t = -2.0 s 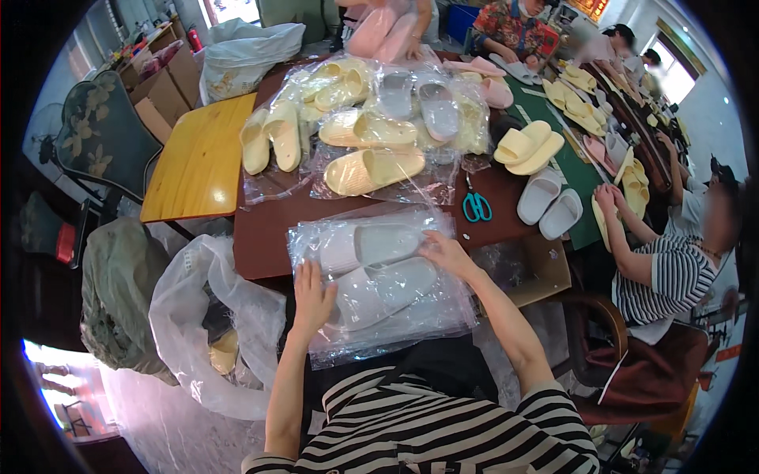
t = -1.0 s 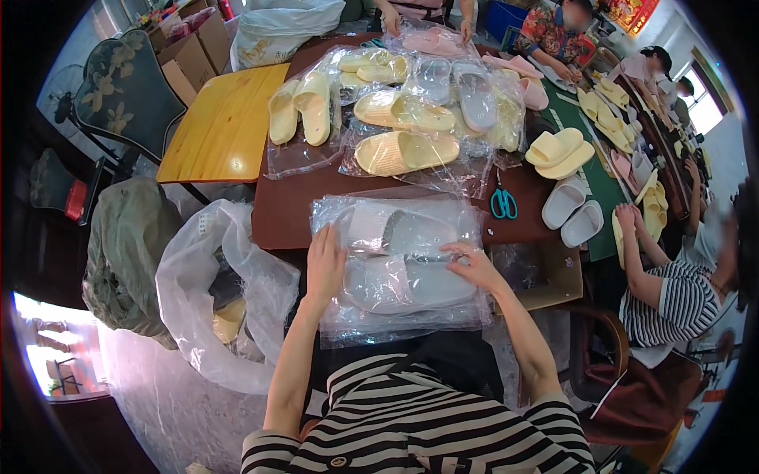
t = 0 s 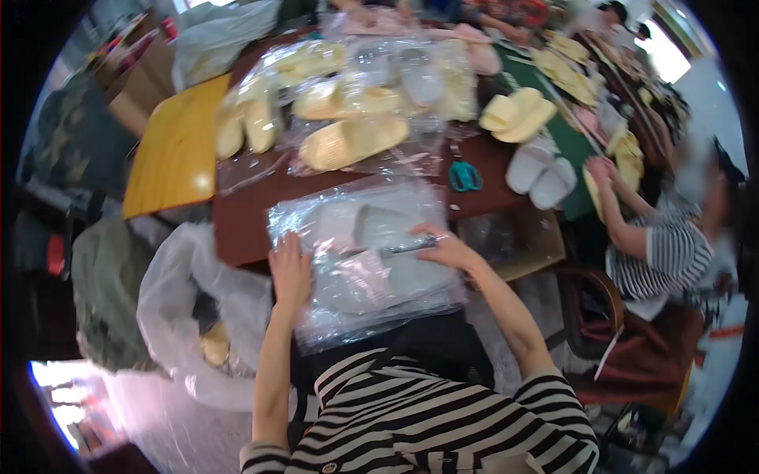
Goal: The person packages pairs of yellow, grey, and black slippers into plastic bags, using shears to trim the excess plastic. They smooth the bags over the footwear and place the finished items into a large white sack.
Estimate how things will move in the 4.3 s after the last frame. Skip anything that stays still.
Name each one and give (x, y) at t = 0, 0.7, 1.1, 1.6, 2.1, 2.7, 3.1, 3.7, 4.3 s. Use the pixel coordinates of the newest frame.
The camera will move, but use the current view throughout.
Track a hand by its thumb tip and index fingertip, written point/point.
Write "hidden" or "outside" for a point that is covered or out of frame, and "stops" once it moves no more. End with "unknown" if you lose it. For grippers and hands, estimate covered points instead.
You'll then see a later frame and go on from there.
pair of light grey slippers: (382, 254) (542, 208) (563, 163) (531, 149) (523, 152) stops
pair of yellow slippers: (351, 122) (351, 122) (351, 122) (351, 122) (348, 122) (340, 122) (344, 230) (356, 254) (352, 253)
clear plastic bag: (362, 132) (362, 132) (362, 132) (362, 132) (358, 128) (352, 120) (352, 230) (363, 255) (360, 256)
left hand: (306, 257)/(293, 235) (305, 261)/(289, 238) (304, 263)/(292, 238) (310, 271)/(297, 238) (323, 269)/(308, 240) (340, 282)/(322, 241) (253, 245)/(287, 236) (303, 297)/(284, 272) (303, 302)/(289, 266)
right hand: (421, 258)/(412, 234) (559, 235)/(569, 228) (560, 169)/(574, 172) (522, 176)/(537, 162) (398, 174)/(396, 159) (366, 99)/(366, 101) (399, 192)/(384, 190) (448, 243)/(434, 237) (398, 244)/(392, 211)

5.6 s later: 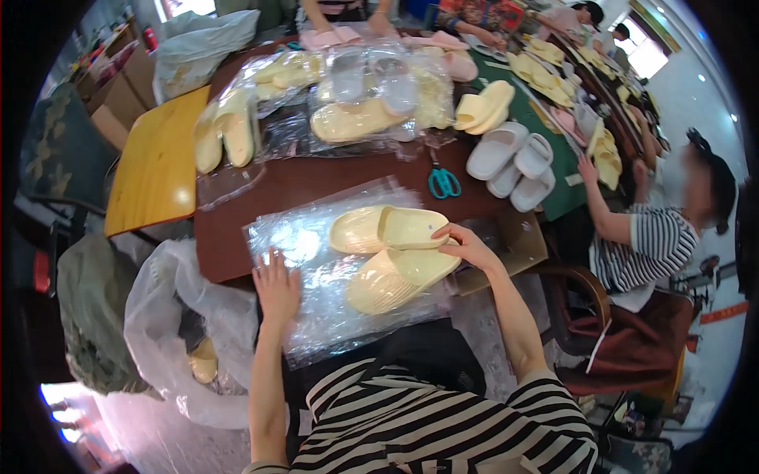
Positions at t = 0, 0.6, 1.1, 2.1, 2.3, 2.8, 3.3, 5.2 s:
pair of yellow slippers: (396, 254) (531, 153) (534, 136) (508, 176) (508, 176) hidden hidden hidden
pair of light grey slippers: hidden hidden hidden (234, 358) (234, 358) (234, 358) (250, 358) (287, 155)
pair of black slippers: hidden hidden hidden hidden hidden (202, 324) (210, 331) (328, 130)
clear plastic bag: hidden hidden hidden hidden hidden (232, 346) (247, 357) (289, 158)
clear plastic bag: hidden hidden hidden hidden hidden (202, 324) (210, 331) (333, 133)
left hand: (294, 274)/(278, 253) (287, 277)/(272, 255) (305, 278)/(284, 248) (285, 273)/(266, 253) (195, 317)/(189, 312) (236, 358)/(210, 341) (224, 351)/(212, 329) (262, 103)/(261, 77)
right hand: (440, 252)/(434, 239) (550, 184)/(556, 177) (521, 163)/(539, 143) (334, 248)/(314, 237) (338, 244)/(315, 234) (341, 249)/(312, 236) (341, 253)/(313, 236) (402, 166)/(401, 154)

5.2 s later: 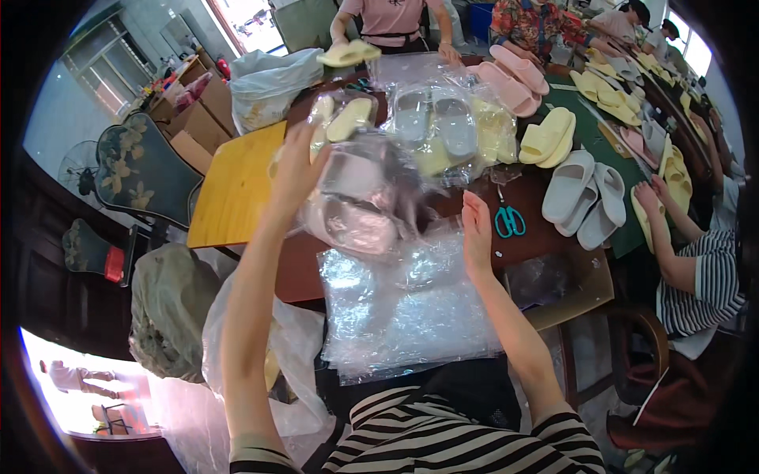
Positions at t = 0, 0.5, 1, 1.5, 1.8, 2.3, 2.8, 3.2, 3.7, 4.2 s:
pair of light grey slippers: (353, 199) (362, 209) (358, 222) (407, 282) (407, 283) (409, 291) (421, 276) (421, 290) (524, 279) (438, 279)
clear plastic bag: (356, 201) (367, 212) (367, 219) (409, 288) (411, 288) (410, 295) (410, 286) (408, 296) (409, 298) (414, 303)
left hand: (329, 151)/(326, 128) (388, 328)/(388, 307) (368, 319)/(367, 299) (350, 312)/(342, 297) (354, 319)/(345, 298) (349, 324)/(345, 303) (340, 323)/(338, 307) (344, 284)/(342, 266) (372, 290)/(360, 266) (337, 274)/(350, 270)
right hand: (466, 208)/(466, 195) (410, 220)/(429, 209) (394, 200)/(398, 189) (477, 233)/(454, 228) (463, 274)/(458, 258) (458, 268)/(461, 257) (460, 288)/(459, 270) (462, 294)/(457, 278) (565, 294)/(565, 279) (493, 288)/(488, 271)

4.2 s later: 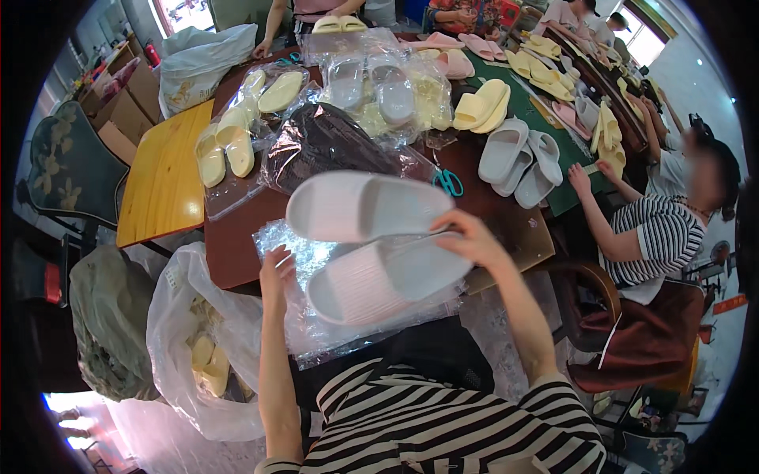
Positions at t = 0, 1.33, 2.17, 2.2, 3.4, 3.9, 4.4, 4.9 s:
pair of light grey slippers: (379, 243) (367, 257) (358, 258) stops
teal-handled shears: (446, 180) (458, 198) (411, 237) (425, 226) (451, 176) stops
left hand: (272, 252)/(284, 246) (367, 270)/(374, 258) (371, 281)/(374, 272) (371, 281)/(374, 273) (379, 271)/(382, 256) stops
right hand: (439, 245)/(432, 228) (455, 206)/(456, 197) (418, 250)/(425, 231) (426, 240)/(435, 223) (392, 235)/(393, 233) (396, 238)/(397, 233) (444, 208)/(445, 210) (454, 206)/(455, 205)

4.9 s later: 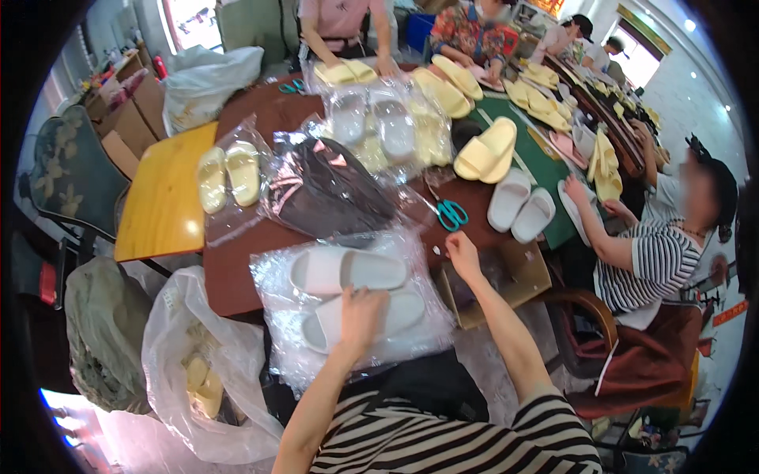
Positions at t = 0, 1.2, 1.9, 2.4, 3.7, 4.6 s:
pair of light grey slippers: (356, 294) (352, 297) (404, 321) (423, 296) (510, 194) (510, 194)
pair of black slippers: (328, 188) (328, 188) (328, 188) (328, 188) (322, 173) (338, 284)
clear plastic bag: (338, 191) (338, 191) (338, 191) (338, 191) (324, 168) (345, 290)
left hand: (370, 309)/(381, 295) (298, 286)/(284, 274) (303, 261)/(313, 254) (322, 285)/(330, 277) (353, 339)/(331, 305) (278, 329)/(257, 298)
right hand: (448, 241)/(449, 239) (352, 319)/(352, 312) (433, 337)/(442, 334) (448, 301)/(452, 302) (343, 151)/(351, 148) (413, 266)/(404, 259)

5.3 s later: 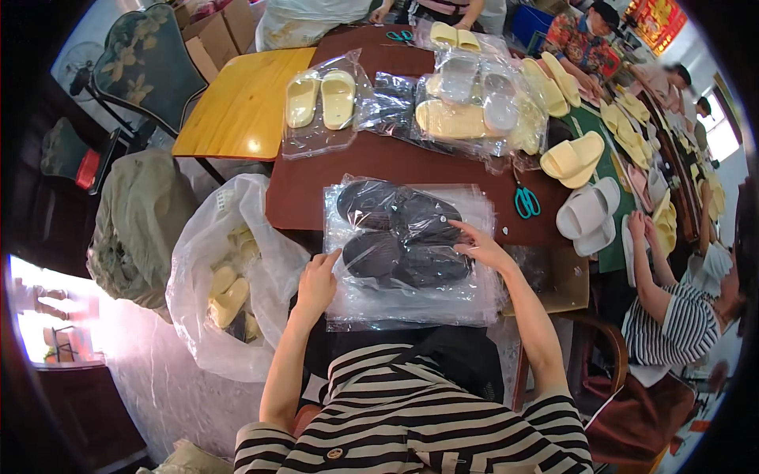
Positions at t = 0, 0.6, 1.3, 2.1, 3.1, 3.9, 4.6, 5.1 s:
pair of black slippers: (403, 233) (411, 235) (460, 241) (423, 202) stops
teal-handled shears: (525, 199) (525, 199) (525, 199) (525, 199) (525, 199) (518, 204) (458, 217) (514, 207)
clear plastic bag: (406, 241) (408, 242) (411, 244) (413, 260) stops
left hand: (329, 275)/(338, 250) (331, 290)/(333, 263) (359, 247)/(344, 224) (366, 251)/(356, 224) (356, 244)/(345, 219) (427, 198)/(426, 195) (430, 206)/(429, 202) (430, 211)/(429, 207)
right hand: (455, 255)/(449, 226) (457, 239)/(459, 224) (505, 252)/(510, 240) (464, 228)/(470, 210) (469, 263)/(465, 260) (520, 214)/(527, 199) (462, 223)/(469, 194) (515, 214)/(521, 198)

